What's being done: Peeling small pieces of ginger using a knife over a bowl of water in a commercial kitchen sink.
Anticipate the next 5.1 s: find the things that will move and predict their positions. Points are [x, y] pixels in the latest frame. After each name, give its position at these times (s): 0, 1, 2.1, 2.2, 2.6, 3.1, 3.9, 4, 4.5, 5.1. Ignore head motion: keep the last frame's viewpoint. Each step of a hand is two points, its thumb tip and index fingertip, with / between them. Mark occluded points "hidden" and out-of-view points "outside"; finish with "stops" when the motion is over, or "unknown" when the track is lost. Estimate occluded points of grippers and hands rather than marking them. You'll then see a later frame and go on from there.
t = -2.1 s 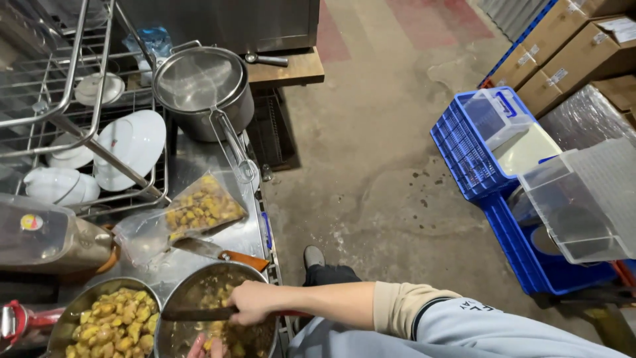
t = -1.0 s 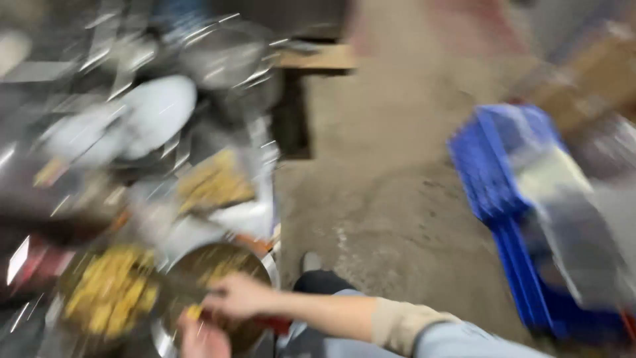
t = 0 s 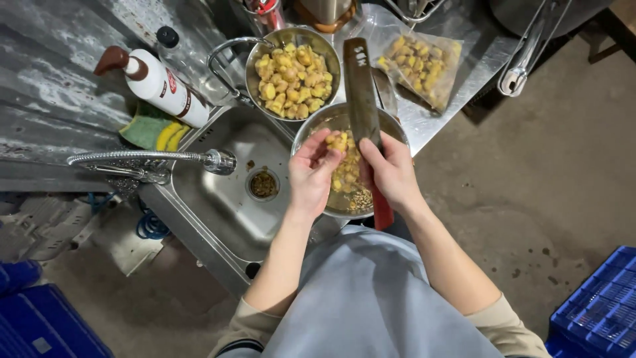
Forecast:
red-handled peeling knife: [367, 132] [297, 154] [299, 168] [306, 169] [319, 187] [330, 178] [341, 173] [340, 174] [309, 160] [303, 155]
small ginger piece: [337, 142] [278, 170] [279, 176] [280, 177] [257, 155] [233, 133] hidden hidden hidden hidden
small ginger piece: hidden hidden hidden hidden hidden hidden hidden [301, 169] [286, 171] [287, 168]
left hand: [339, 150]/[327, 129] [279, 176]/[268, 160] [284, 181]/[272, 168] [282, 183]/[271, 166] [288, 192]/[286, 184] [240, 133]/[238, 123] [311, 189]/[308, 182] [311, 177]/[309, 169] [296, 172]/[296, 155] [294, 163]/[289, 152]
right hand: [362, 142]/[362, 160] [291, 158]/[299, 172] [294, 171]/[298, 186] [300, 167]/[294, 174] [318, 194]/[314, 194] [331, 190]/[324, 183] [341, 184]/[337, 175] [339, 186]/[336, 177] [312, 170]/[311, 180] [306, 165]/[307, 185]

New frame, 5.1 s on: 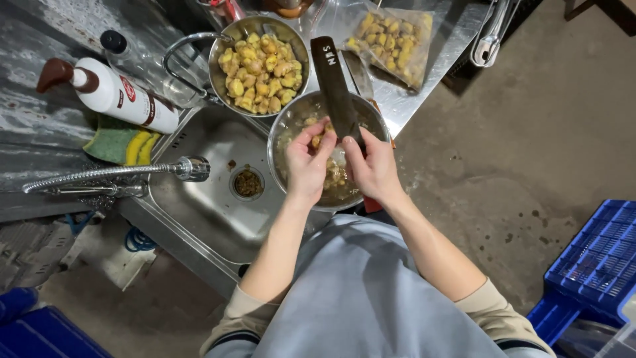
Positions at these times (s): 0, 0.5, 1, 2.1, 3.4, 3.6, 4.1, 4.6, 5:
red-handled peeling knife: [346, 125] [353, 124] [354, 123] [356, 129] [352, 124] [348, 133] [338, 137] [350, 128] [354, 130]
small ginger piece: [322, 135] [333, 135] [333, 134] [337, 137] [333, 140] [328, 140] [323, 140] [336, 138] [335, 140]
left hand: [331, 132]/[327, 118] [333, 135]/[332, 126] [329, 132]/[331, 135] [333, 138]/[332, 124] [334, 145]/[329, 130] [335, 145]/[324, 126] [327, 143]/[319, 122] [330, 140]/[325, 126] [332, 144]/[324, 124]
right hand: [347, 137]/[343, 159] [353, 134]/[354, 153] [351, 133]/[348, 150] [354, 137]/[349, 157] [352, 134]/[350, 156] [345, 142]/[348, 163] [339, 148]/[339, 165] [350, 137]/[349, 155] [350, 139]/[353, 166]

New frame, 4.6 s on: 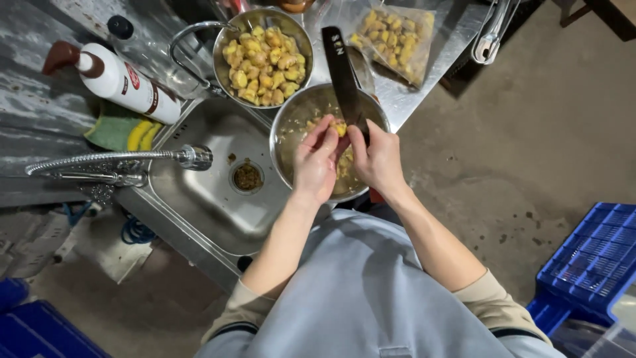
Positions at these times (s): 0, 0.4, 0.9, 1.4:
red-handled peeling knife: [354, 117] [359, 119] [349, 126] [356, 138]
right hand: [354, 127]/[352, 144] [354, 128]/[356, 155] [346, 135]/[350, 157] [351, 144]/[355, 127]

